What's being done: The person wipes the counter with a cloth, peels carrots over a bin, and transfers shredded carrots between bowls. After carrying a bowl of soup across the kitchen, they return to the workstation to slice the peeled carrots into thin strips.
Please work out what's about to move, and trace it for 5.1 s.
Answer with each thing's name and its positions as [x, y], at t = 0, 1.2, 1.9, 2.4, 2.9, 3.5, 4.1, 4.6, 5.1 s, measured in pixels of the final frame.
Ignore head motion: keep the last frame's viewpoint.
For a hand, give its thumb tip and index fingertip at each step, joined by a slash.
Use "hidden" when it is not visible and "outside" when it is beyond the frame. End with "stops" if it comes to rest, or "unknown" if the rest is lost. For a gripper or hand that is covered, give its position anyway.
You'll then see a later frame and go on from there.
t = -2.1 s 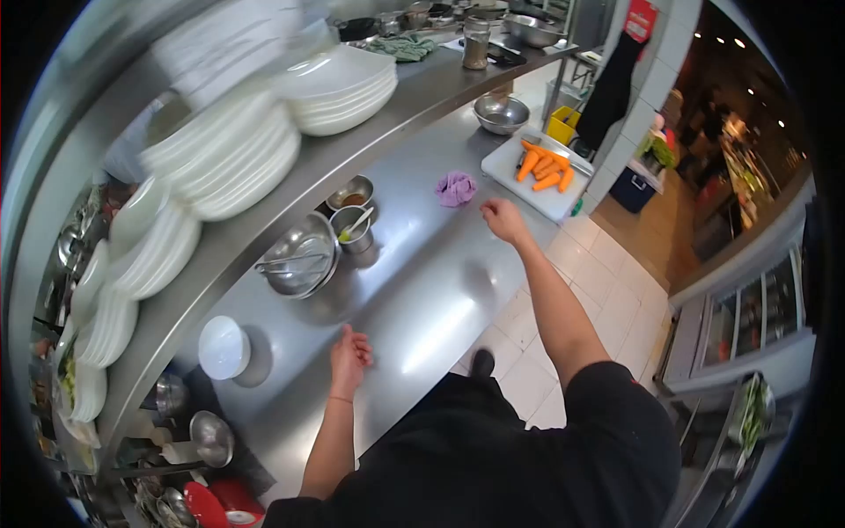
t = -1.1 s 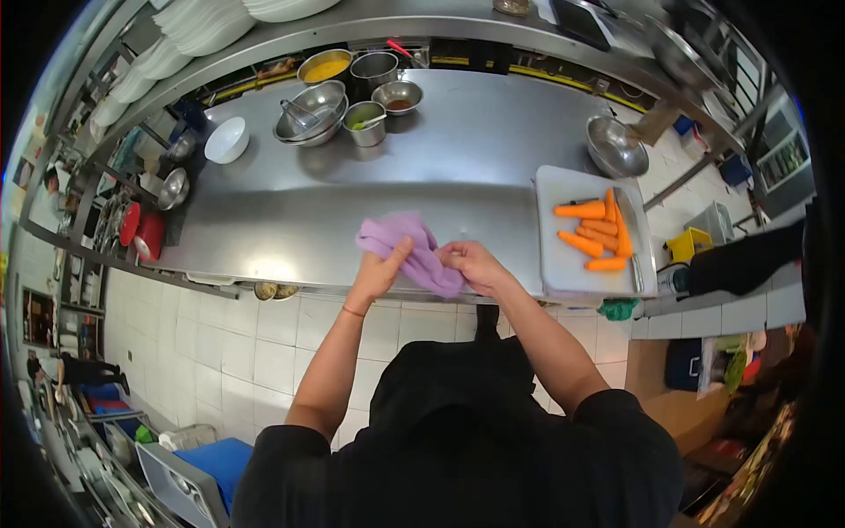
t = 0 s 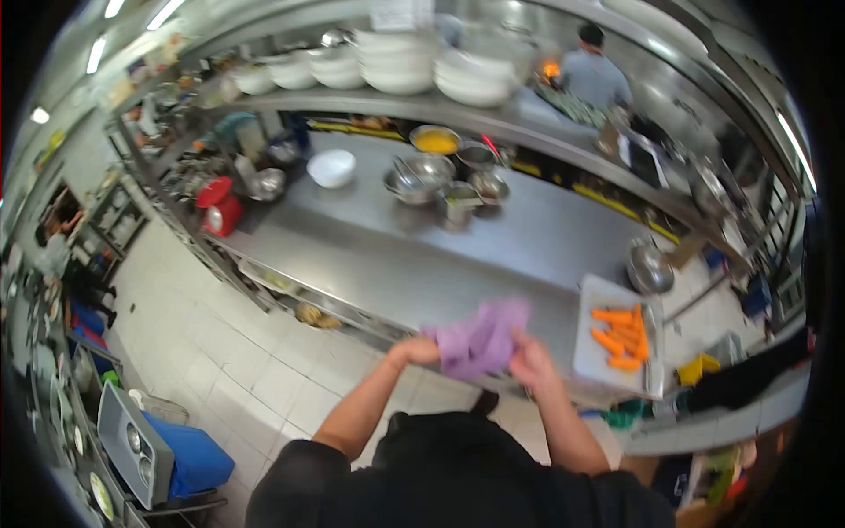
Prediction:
purple cloth: [478, 339] [489, 347] [587, 235] [572, 208] [367, 234] [327, 156] [341, 238] [358, 250] [337, 237]
white bowl: [331, 168] [331, 168] hidden hidden [328, 170] [292, 209] [348, 149] stops
left hand: [448, 352]/[446, 341] [474, 316]/[485, 318] [349, 281]/[347, 284] [343, 271]/[341, 275] [315, 178]/[313, 175] [272, 222]/[274, 213] [338, 150]/[335, 153] [281, 154]/[273, 170] [258, 163]/[257, 166]
right hand: [511, 323]/[496, 320] [505, 338]/[510, 335] [583, 224]/[594, 225] [559, 200]/[559, 191] [366, 242]/[371, 225] [320, 148]/[321, 147] [345, 246]/[339, 242] [361, 261]/[356, 256] [338, 247]/[340, 237]

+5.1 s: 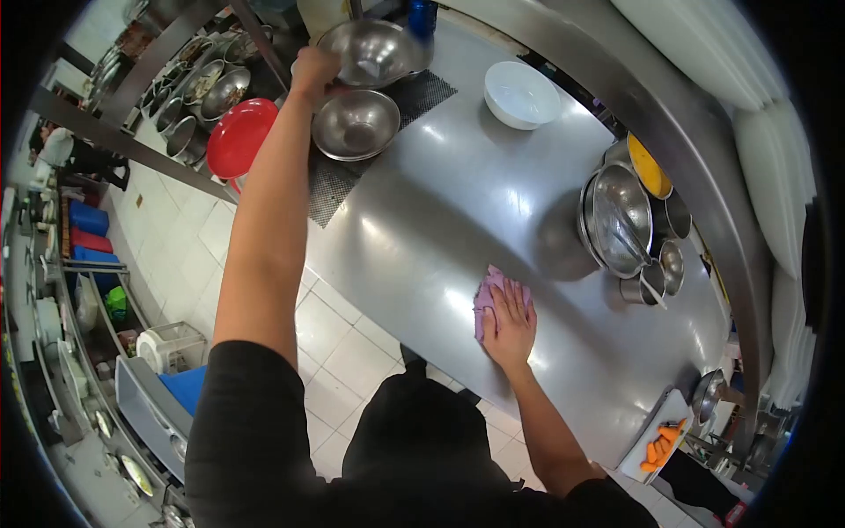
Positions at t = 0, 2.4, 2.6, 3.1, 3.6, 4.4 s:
purple cloth: [499, 304] [504, 355] [455, 278] [558, 485] [632, 406] [632, 406]
steel mixing bowl: [368, 54] [358, 125] stops
metal vegetable peeler: [673, 438] [673, 438] [673, 438] [673, 438] [670, 431] [664, 421]
whole carrot: [657, 452] [657, 452] [657, 452] [657, 452] [657, 452] [670, 476]
left hand: [341, 63]/[337, 69] [157, 517]/[148, 505] [199, 495]/[188, 476] [432, 452]/[424, 424] [673, 463]/[679, 458] [662, 495]/[671, 481]
right hand: [491, 307]/[495, 286] [513, 387]/[514, 372] [454, 308]/[451, 299] [572, 479]/[573, 478] [661, 460]/[667, 455] [675, 429]/[677, 423]

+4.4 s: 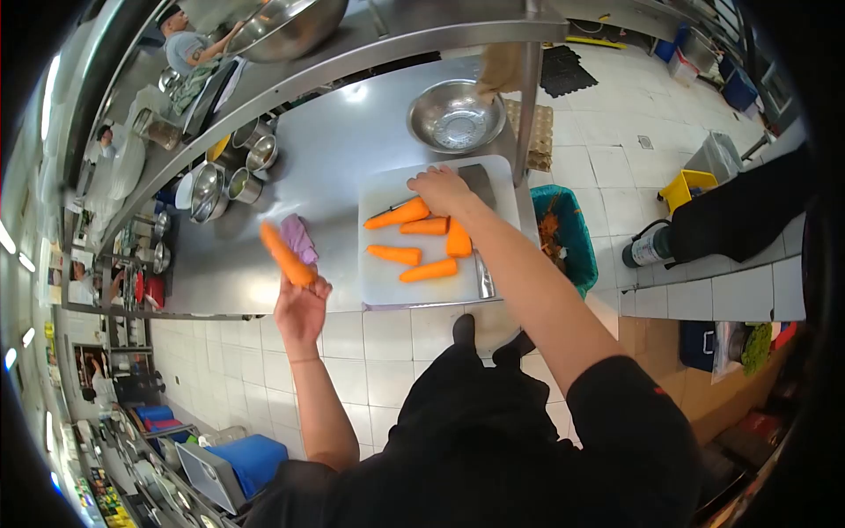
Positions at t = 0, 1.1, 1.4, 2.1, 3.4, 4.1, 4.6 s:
metal vegetable peeler: [393, 207] [626, 211] [582, 255] [555, 253] [552, 262] [550, 257] [557, 282]
whole carrot: [287, 255] [569, 250] [566, 250] [551, 275] stops
left hand: [294, 284]/[293, 258] [564, 233]/[576, 235] [561, 238]/[570, 236] [546, 262]/[554, 261] stops
right hand: [428, 194]/[417, 187] [622, 226]/[619, 230] [593, 256]/[595, 254] [562, 255]/[563, 255] [563, 265]/[563, 268] [561, 260]/[561, 263] [571, 282]/[571, 284]

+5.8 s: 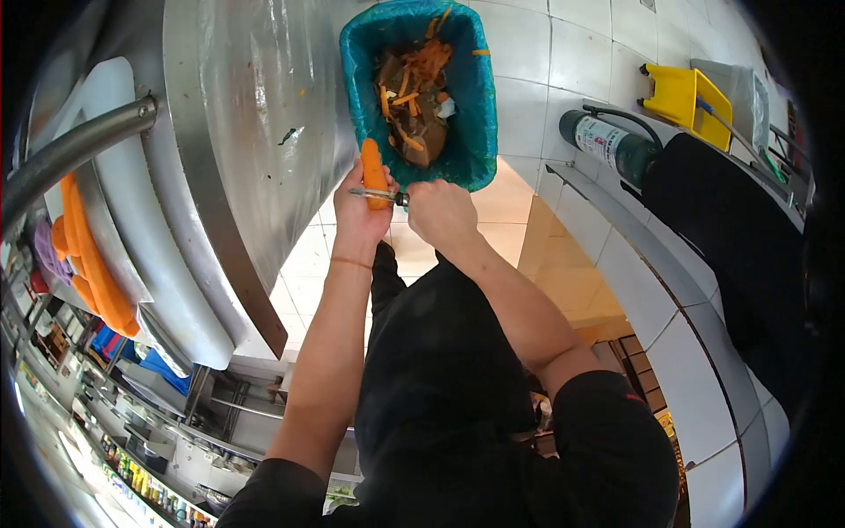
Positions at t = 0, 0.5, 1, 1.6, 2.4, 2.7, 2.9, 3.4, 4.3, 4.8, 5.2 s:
metal vegetable peeler: [388, 197] [405, 197] [401, 135] [398, 153] [470, 170] [464, 184] [446, 200] [362, 253] [398, 226] [398, 146] [403, 223]
whole carrot: [374, 173] [387, 182] [389, 192] [392, 207] [76, 316] [81, 300] [85, 288] stops
whole carrot: hidden hidden hidden hidden hidden hidden [72, 233] [317, 241] [383, 203] [380, 216] [392, 201]
left hand: [357, 151]/[372, 151] [367, 163]/[388, 163] [368, 172]/[389, 171] [371, 188]/[390, 192] [78, 247]/[75, 245] [85, 215]/[82, 226] [59, 237]/[65, 226] [265, 212]/[318, 186] [352, 177]/[376, 171] [354, 188]/[385, 181] [362, 179]/[383, 170]
right hand: [417, 194]/[417, 196] [426, 200]/[429, 201] [420, 143]/[421, 145] [423, 161]/[422, 159] [473, 192]/[491, 188] [465, 211]/[486, 212] [442, 220]/[469, 229] [407, 258]/[411, 245] [438, 235]/[435, 229] [428, 157]/[427, 155] [443, 228]/[441, 227]

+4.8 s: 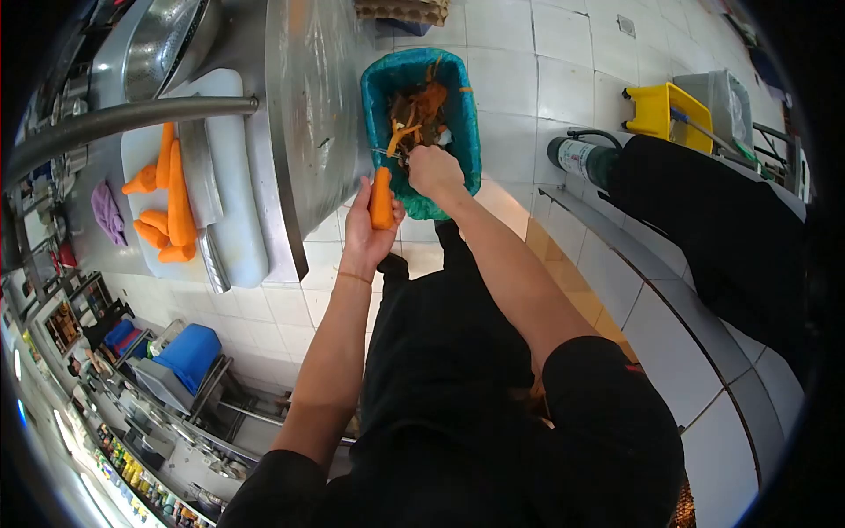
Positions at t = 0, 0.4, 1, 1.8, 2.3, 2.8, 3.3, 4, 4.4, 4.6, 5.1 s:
metal vegetable peeler: [397, 156] [398, 205] [401, 199] [406, 215] [401, 198] [398, 169] [394, 165] [400, 200] [387, 211] [399, 176] [263, 240]
whole carrot: [382, 198] [392, 193] [387, 195] [393, 198] [385, 194] [384, 201] [389, 202] [387, 197] [379, 214] [364, 250] [153, 199]
left hand: [365, 177]/[385, 174] [371, 176]/[386, 171] [366, 175]/[383, 175] [371, 180]/[387, 177] [367, 174]/[383, 170] [365, 179]/[385, 175] [373, 181]/[395, 180] [368, 177]/[386, 174] [350, 202]/[374, 198] [326, 243]/[355, 245] [118, 225]/[110, 206]
right hand: [418, 163]/[418, 163] [426, 209]/[426, 210] [423, 200]/[422, 200] [426, 219]/[428, 219] [421, 206]/[422, 203] [415, 176]/[416, 178] [412, 170]/[414, 170] [418, 200]/[420, 202] [411, 217]/[411, 215] [413, 195]/[415, 189] [276, 253]/[294, 256]

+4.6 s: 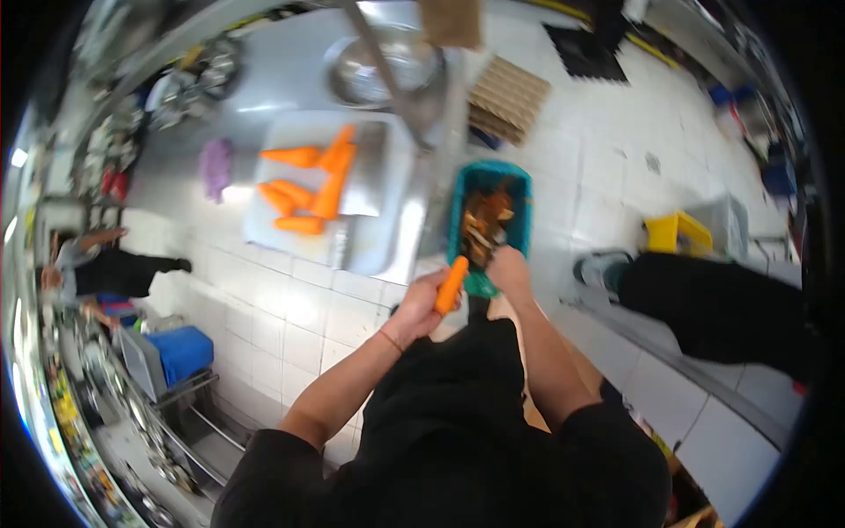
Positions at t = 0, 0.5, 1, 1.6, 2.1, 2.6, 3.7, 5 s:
purple cloth: [215, 168] [215, 168] [215, 168] [212, 168] [163, 188] [164, 187] [143, 175] [158, 194]
metal vegetable peeler: [486, 243] [430, 231] [259, 133] hidden hidden [227, 152] stops
whole carrot: [452, 285] [302, 175] [288, 174] hidden hidden hidden hidden hidden
steel container of shredded carrots: hidden hidden hidden [171, 207] [182, 187] [171, 240] [144, 178] [155, 166]
left hand: [443, 262]/[461, 271] [274, 170]/[276, 151] [123, 231]/[122, 219] [220, 319]/[225, 323] [182, 193]/[191, 198] [175, 255]/[176, 254] [134, 188]/[138, 188] [118, 154]/[117, 155]
right hand: [492, 259]/[493, 256] [423, 248]/[432, 256] [274, 139]/[277, 131] [216, 161]/[213, 143] [166, 189]/[167, 181] [168, 189]/[170, 181] [143, 177]/[144, 183] [168, 200]/[166, 188]

